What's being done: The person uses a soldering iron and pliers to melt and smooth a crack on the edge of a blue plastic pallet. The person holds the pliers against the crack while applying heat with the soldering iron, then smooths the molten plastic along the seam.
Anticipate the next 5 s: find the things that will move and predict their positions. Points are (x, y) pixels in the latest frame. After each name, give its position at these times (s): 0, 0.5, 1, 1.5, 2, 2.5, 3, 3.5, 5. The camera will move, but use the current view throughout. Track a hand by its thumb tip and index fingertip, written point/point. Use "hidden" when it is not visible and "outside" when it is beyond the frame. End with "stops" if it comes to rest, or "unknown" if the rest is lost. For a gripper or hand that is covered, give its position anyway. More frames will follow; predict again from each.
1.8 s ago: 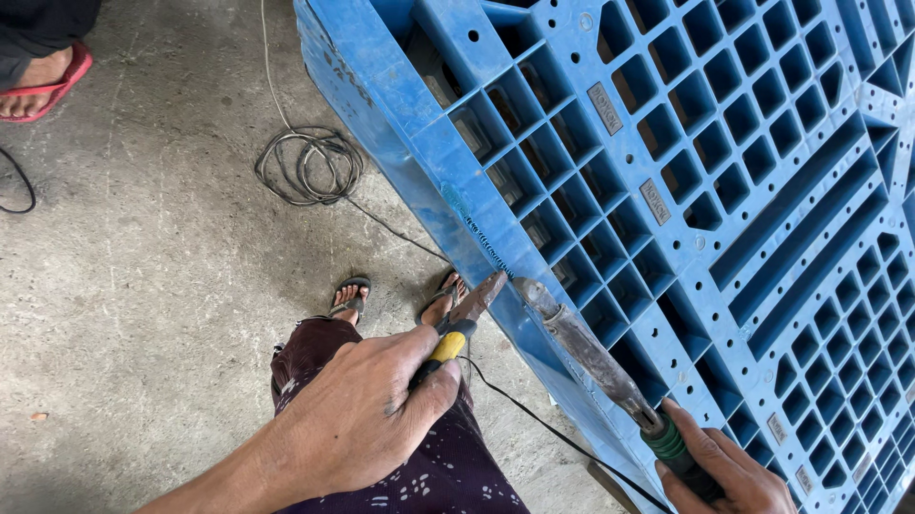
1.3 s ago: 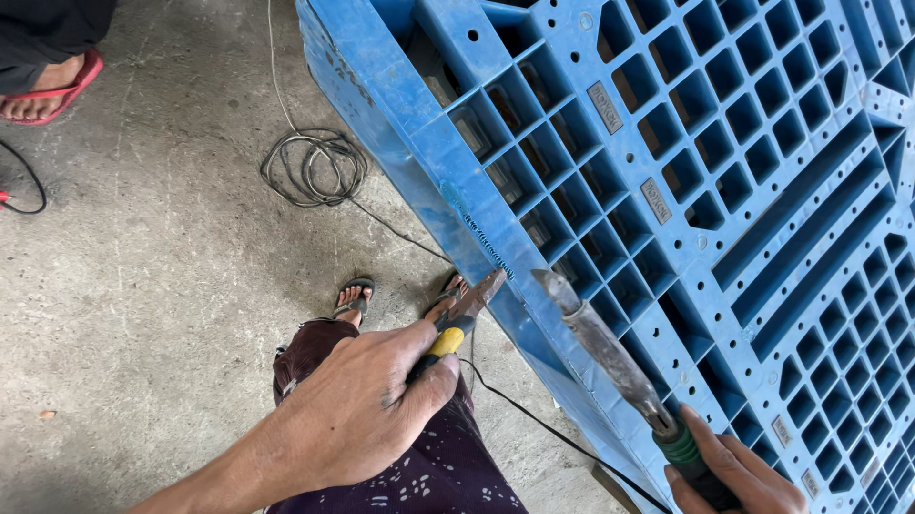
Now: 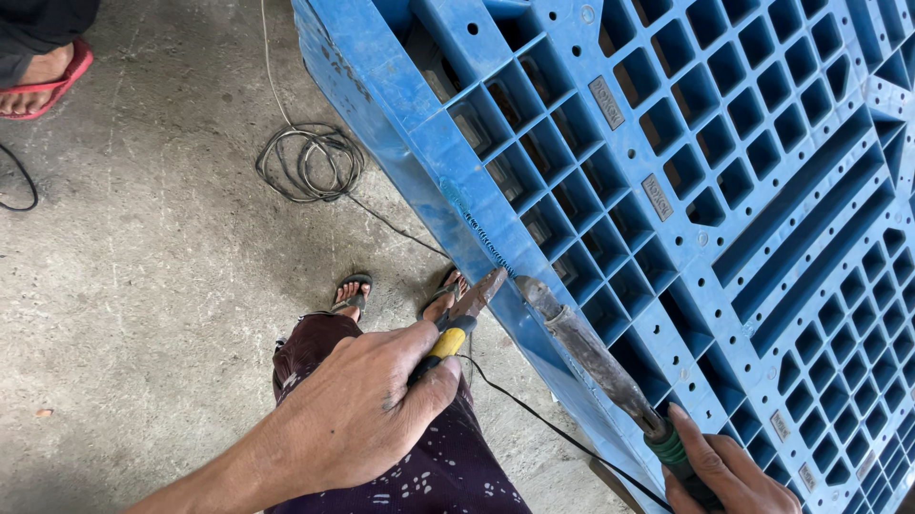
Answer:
yellow and black handled pliers: (457, 327) (458, 325) (457, 327) (459, 326) (459, 324) (458, 320) (456, 309) (457, 317) (476, 307)
green-handled soldering iron: (629, 400) (626, 401) (630, 401) (629, 401) (630, 396) (620, 393) (752, 410) (739, 401) (735, 374)
left hand: (462, 367)/(438, 373) (466, 365)/(435, 385) (465, 370)/(436, 379) (466, 370)/(433, 382) (459, 368)/(433, 384) (458, 359)/(428, 382) (460, 342)/(420, 314) (460, 349)/(411, 374) (481, 336)/(440, 357)
right hand: (671, 462)/(681, 413) (657, 463)/(669, 414) (662, 463)/(676, 413) (665, 462)/(678, 413) (672, 459)/(679, 409) (649, 463)/(662, 409) (657, 436)/(664, 429) (647, 428)/(658, 421) (662, 413)/(692, 400)

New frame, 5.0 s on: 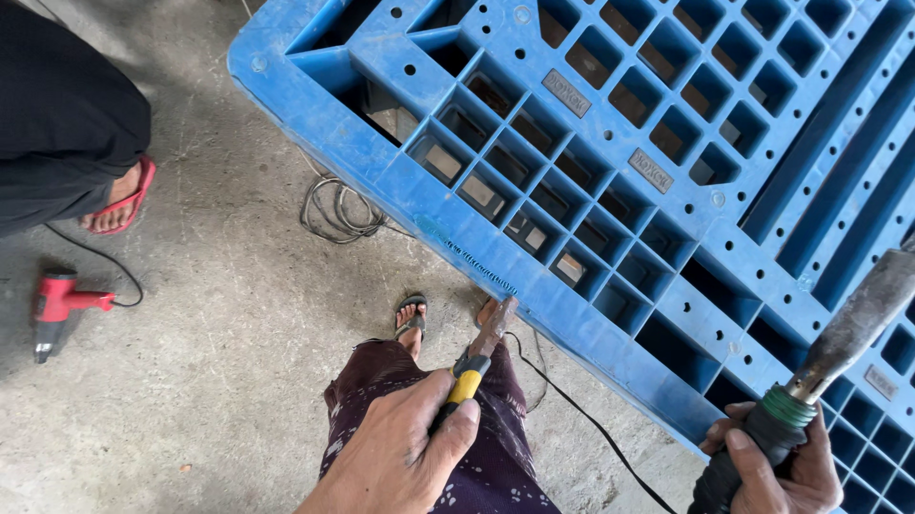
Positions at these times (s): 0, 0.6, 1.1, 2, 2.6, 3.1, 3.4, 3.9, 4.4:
yellow and black handled pliers: (472, 371) (450, 363) (449, 367) (447, 370) (449, 368) (457, 367) stops
green-handled soldering iron: (819, 368) (820, 375) (813, 380) (807, 379) (810, 383) (675, 416) (657, 414) stops
left hand: (473, 406)/(452, 422) (453, 392)/(424, 422) (453, 398)/(426, 422) (447, 401)/(417, 419) (448, 401)/(419, 419) (456, 403)/(444, 418) (462, 407)/(434, 428) (460, 408)/(433, 432) (463, 407)/(440, 433)
right hand: (736, 426)/(773, 405) (741, 433)/(775, 410) (733, 434)/(770, 404) (733, 439)/(770, 401) (732, 439)/(772, 404) (695, 490)/(708, 433) (702, 480)/(709, 431) (696, 473)/(703, 426) (719, 484)/(706, 426)

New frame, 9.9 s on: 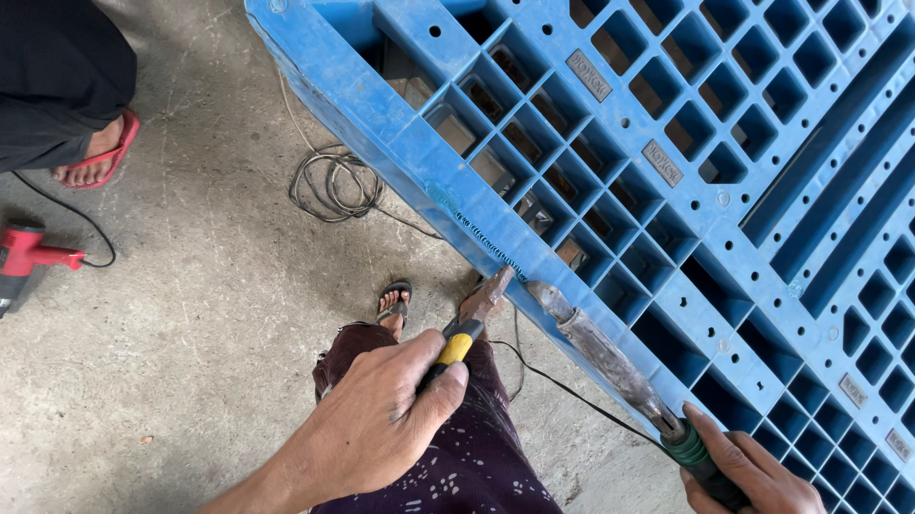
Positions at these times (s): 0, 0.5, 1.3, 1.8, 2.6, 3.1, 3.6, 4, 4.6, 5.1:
right hand: (690, 466)/(697, 408) (691, 464)/(703, 415) (680, 470)/(703, 413) (671, 471)/(692, 417) (669, 470)/(680, 413) (684, 461)/(695, 416) (692, 463)/(694, 410) (684, 464)/(676, 418) stops

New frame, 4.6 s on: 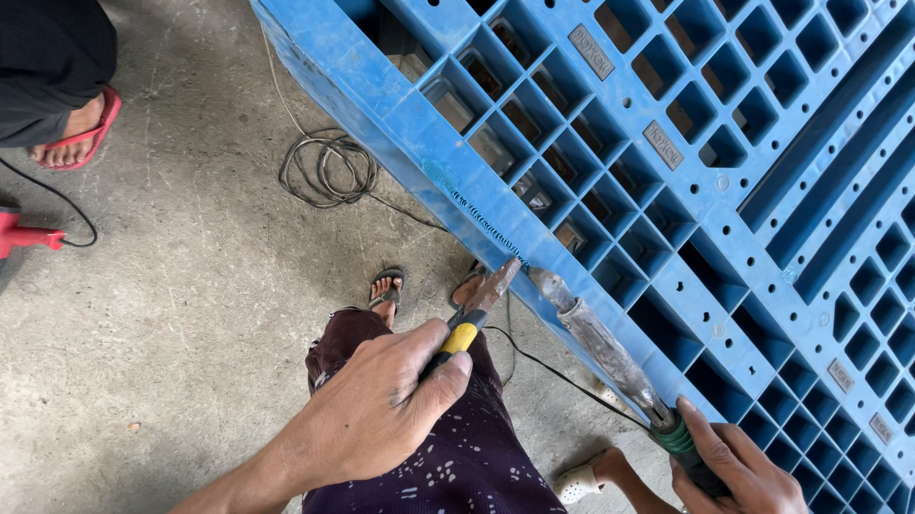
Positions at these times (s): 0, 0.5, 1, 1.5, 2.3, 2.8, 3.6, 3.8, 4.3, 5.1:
yellow and black handled pliers: (467, 326) (468, 324) (466, 324) (466, 321) (465, 321) (464, 322) (464, 325) (464, 324) (465, 318) (470, 300)
green-handled soldering iron: (639, 390) (639, 392) (637, 390) (637, 381) (641, 392) (650, 393) (650, 396) (651, 395) (637, 383) (659, 481)
left hand: (468, 365)/(437, 391) (467, 362)/(438, 384) (469, 362)/(439, 383) (465, 357)/(440, 384) (463, 359)/(451, 383) (464, 358)/(449, 381) (470, 360)/(460, 314) (462, 364)/(459, 319) (478, 339)/(453, 324) (466, 309)/(444, 340)
right hand: (678, 453)/(677, 404) (680, 454)/(677, 405) (671, 459)/(674, 402) (685, 473)/(687, 403) (677, 464)/(684, 405) (685, 465)/(695, 412) (692, 466)/(686, 416) (694, 471)/(690, 414) (674, 461)/(688, 411) (599, 512)/(640, 496)

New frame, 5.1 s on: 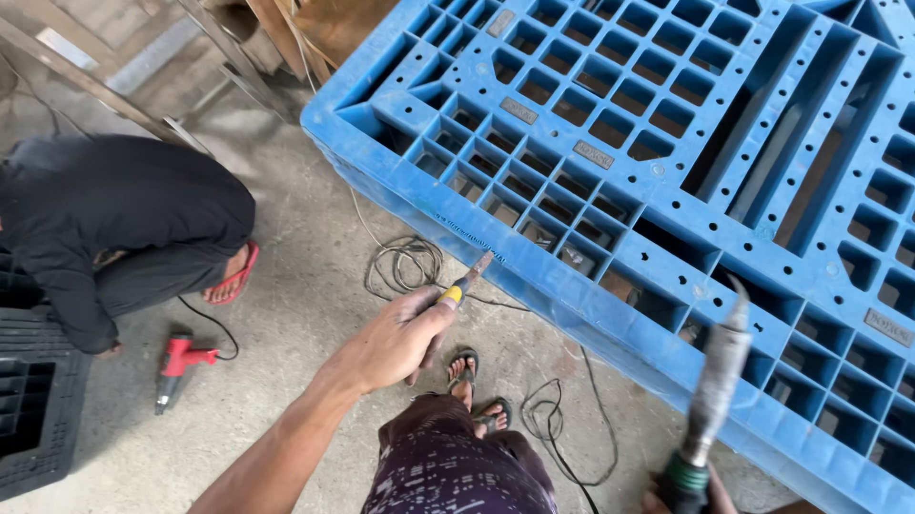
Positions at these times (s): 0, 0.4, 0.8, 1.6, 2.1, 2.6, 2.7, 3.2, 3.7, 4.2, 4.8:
yellow and black handled pliers: (452, 296) (454, 292) (459, 293) (471, 320) (436, 305) (425, 295) (426, 293) (419, 294) stops
green-handled soldering iron: (701, 430) (799, 477) (684, 363) (673, 321) (689, 319) (714, 310) (710, 305) (716, 309) (741, 301) (730, 301) (742, 305)
left hand: (449, 302)/(442, 333) (450, 302)/(444, 333) (462, 310)/(455, 343) (478, 336)/(455, 355) (439, 328)/(428, 340) (430, 316)/(415, 339) (430, 319)/(415, 341) (425, 316)/(412, 344) stops
right hand: (652, 474)/(689, 450) (696, 482)/(726, 460) (597, 404)/(635, 392) (614, 389)/(625, 347) (695, 379)/(716, 330) (766, 362)/(759, 302) (764, 360)/(756, 303) (773, 364)/(765, 305) (810, 366)/(803, 293) (799, 360)/(794, 300) (822, 360)/(814, 305)

